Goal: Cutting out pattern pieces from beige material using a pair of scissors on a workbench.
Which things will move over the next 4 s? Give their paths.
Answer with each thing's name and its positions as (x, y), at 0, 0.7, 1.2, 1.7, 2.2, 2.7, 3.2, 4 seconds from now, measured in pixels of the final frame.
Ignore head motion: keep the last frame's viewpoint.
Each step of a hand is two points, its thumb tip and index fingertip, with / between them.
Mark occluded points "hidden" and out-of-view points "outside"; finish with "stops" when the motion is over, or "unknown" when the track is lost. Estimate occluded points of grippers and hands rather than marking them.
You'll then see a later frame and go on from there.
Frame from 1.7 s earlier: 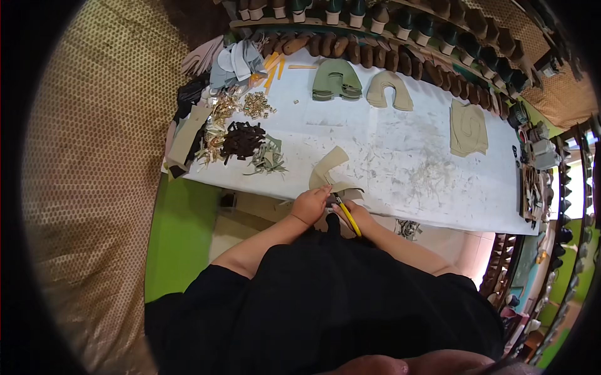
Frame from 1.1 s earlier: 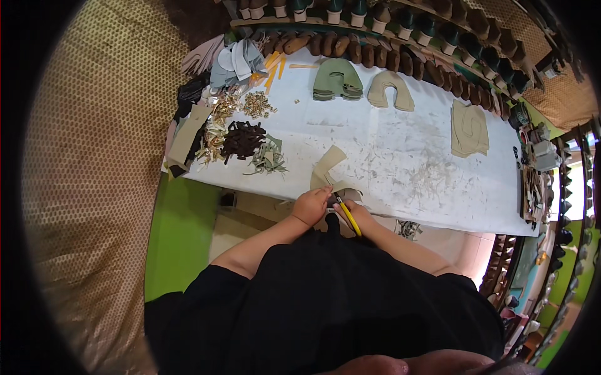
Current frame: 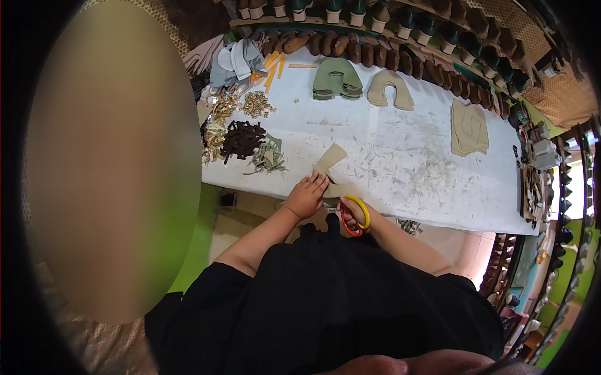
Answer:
beige U-shaped piece with green backing: (325, 176) (327, 179) (328, 183) (329, 183) (332, 186) (335, 187) stops
right hand: (342, 194)/(340, 210) (334, 206)/(344, 209) stops

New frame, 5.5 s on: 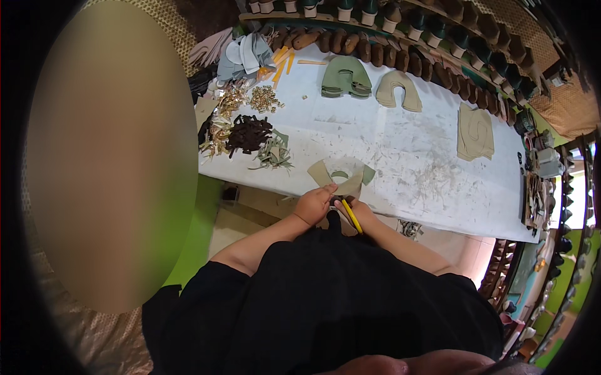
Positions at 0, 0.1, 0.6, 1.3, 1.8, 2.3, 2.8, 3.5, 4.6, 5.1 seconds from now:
left hand: (329, 196)/(336, 185) (330, 197)/(336, 186) (323, 193)/(330, 177) (317, 193)/(329, 179) (319, 192)/(328, 179) (319, 192)/(328, 179) (319, 192)/(328, 180) (320, 193)/(329, 183) (321, 194)/(328, 183) (323, 196)/(327, 173)

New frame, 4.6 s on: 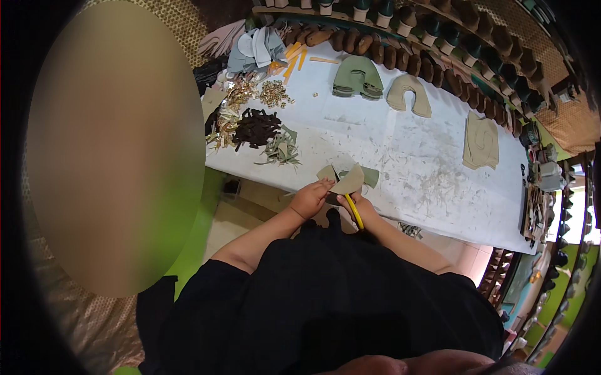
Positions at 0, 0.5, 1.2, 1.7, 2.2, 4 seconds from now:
scissors with yellow and red handles: (350, 202) (352, 203) (351, 203) (351, 203) (351, 205) (368, 198)
right hand: (337, 197)/(346, 198) (340, 197)/(345, 196) (339, 201)/(346, 205) (338, 203)/(349, 205) (340, 206)/(352, 207) (352, 193)/(365, 194)

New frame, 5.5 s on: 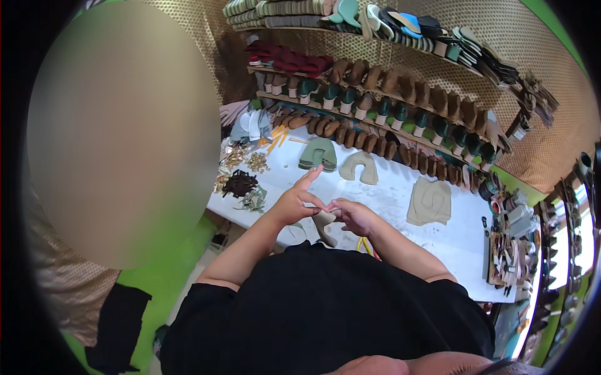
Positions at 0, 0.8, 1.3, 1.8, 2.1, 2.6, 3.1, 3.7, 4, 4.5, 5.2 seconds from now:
beige U-shaped piece with green backing: (324, 222) (315, 209) (326, 199) (299, 197) (300, 208) (266, 188) (244, 201) (229, 190) (246, 191) (321, 198) (362, 162)
left hand: (316, 214)/(325, 209) (301, 217)/(308, 209) (309, 215)/(312, 214) (298, 213)/(303, 206) (297, 210)/(303, 198) (262, 197)/(261, 193) (240, 208)/(240, 203) (227, 199)/(227, 194) (244, 200)/(244, 194) (314, 201)/(315, 197) (351, 167)/(349, 163)
right hand: (334, 199)/(327, 210) (324, 209)/(324, 193) (343, 197)/(348, 187) (325, 216)/(337, 194) (310, 217)/(313, 215) (312, 231)/(322, 226) (298, 234)/(299, 228) (273, 198)/(279, 196) (276, 206)/(286, 198) (329, 202)/(332, 202) (367, 172)/(369, 168)

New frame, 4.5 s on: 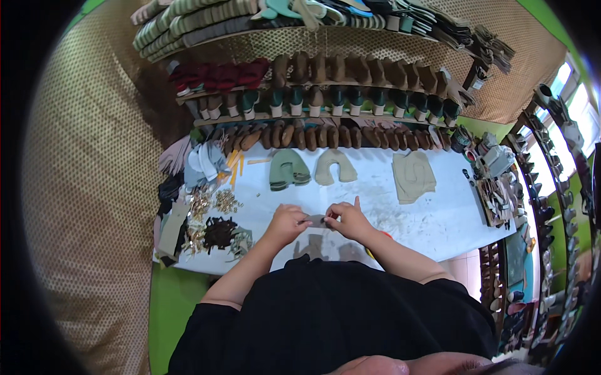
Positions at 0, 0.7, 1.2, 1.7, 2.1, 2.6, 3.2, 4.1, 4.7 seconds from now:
scissors with yellow and red handles: (369, 252) (369, 252) (369, 252) (369, 252) (369, 252) (369, 252) (369, 252) (385, 231) (414, 224)
beige U-shaped piece with green backing: (317, 221) (332, 159) stops
left hand: (310, 226)/(308, 221) (323, 168)/(319, 165) (320, 163)/(320, 157) (330, 176)/(326, 161) (331, 176)/(326, 161) (331, 198)/(322, 180) (295, 220)/(290, 206) (274, 233)/(273, 221) (277, 231)/(272, 218)
right hand: (327, 221)/(329, 219) (340, 167)/(340, 163) (338, 163)/(338, 157) (334, 172)/(332, 162) (332, 174)/(337, 158) (335, 190)/(341, 171) (369, 230)/(369, 219) (389, 245)/(397, 242) (382, 228)/(388, 208)

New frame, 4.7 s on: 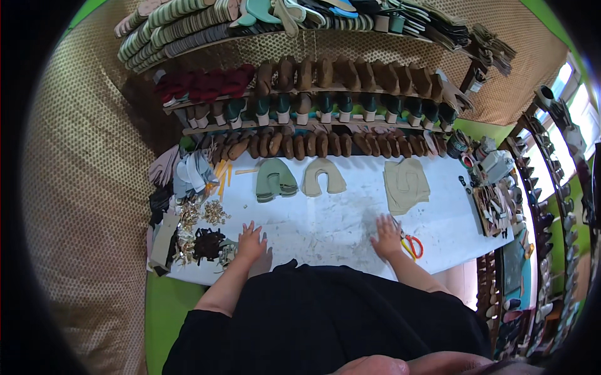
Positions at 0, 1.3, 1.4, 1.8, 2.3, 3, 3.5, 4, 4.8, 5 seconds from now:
beige U-shaped piece with green backing: (273, 168) (274, 168) (273, 164) (277, 188) (283, 229) (269, 239) (249, 252) (291, 227) (282, 233) (279, 233)
left hand: (266, 242)/(261, 228) (267, 175)/(266, 173) (264, 171)/(262, 169) (266, 188)/(264, 183) (261, 217)/(257, 211) (222, 243)/(218, 235) (238, 256)/(236, 251) (270, 245)/(269, 240) (281, 239)/(273, 235) (282, 254)/(265, 239)
right hand: (372, 238)/(379, 219) (353, 237)/(354, 218) (353, 237)/(354, 218) (354, 234)/(355, 215) (297, 213)/(284, 223) (261, 241)/(261, 228) (256, 264)/(254, 247) (311, 239)/(315, 234) (394, 229)/(397, 226) (408, 250)/(413, 244)

